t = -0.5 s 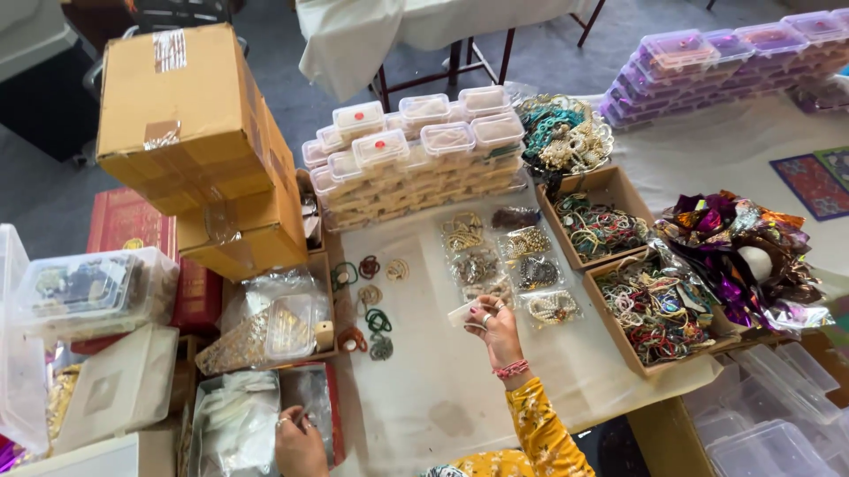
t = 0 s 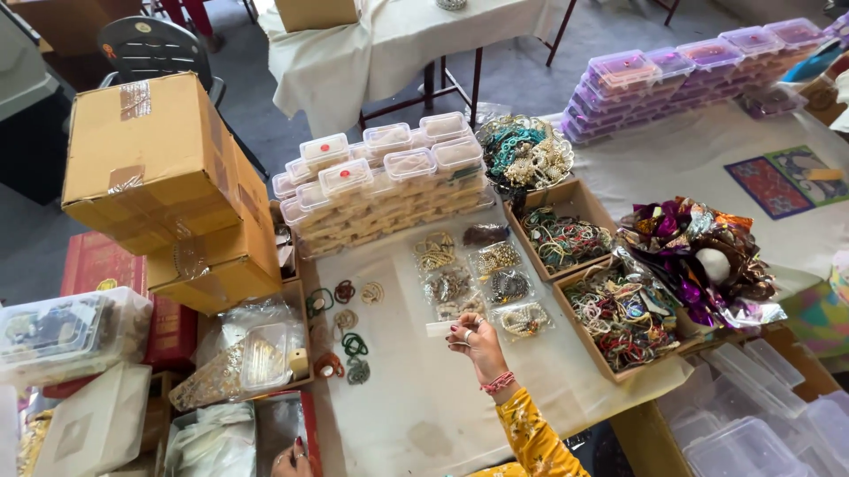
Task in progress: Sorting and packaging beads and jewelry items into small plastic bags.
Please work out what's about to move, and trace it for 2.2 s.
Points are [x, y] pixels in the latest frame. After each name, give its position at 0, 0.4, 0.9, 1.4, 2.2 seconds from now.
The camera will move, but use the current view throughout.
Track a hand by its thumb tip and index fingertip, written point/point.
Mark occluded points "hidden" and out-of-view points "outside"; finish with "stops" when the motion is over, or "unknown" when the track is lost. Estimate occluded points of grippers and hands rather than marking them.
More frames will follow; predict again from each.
small clear plastic bag: [440, 329] [449, 325] [418, 342] [416, 336] [422, 341]
left hand: [298, 435]/[297, 436] [285, 445]/[282, 445] [379, 356]/[394, 347] [409, 348]/[399, 327] [420, 350]/[423, 346]
right hand: [457, 328]/[461, 322] [465, 330]/[468, 323] [441, 339]/[439, 333] [439, 334]/[438, 328] [434, 344]/[431, 337]

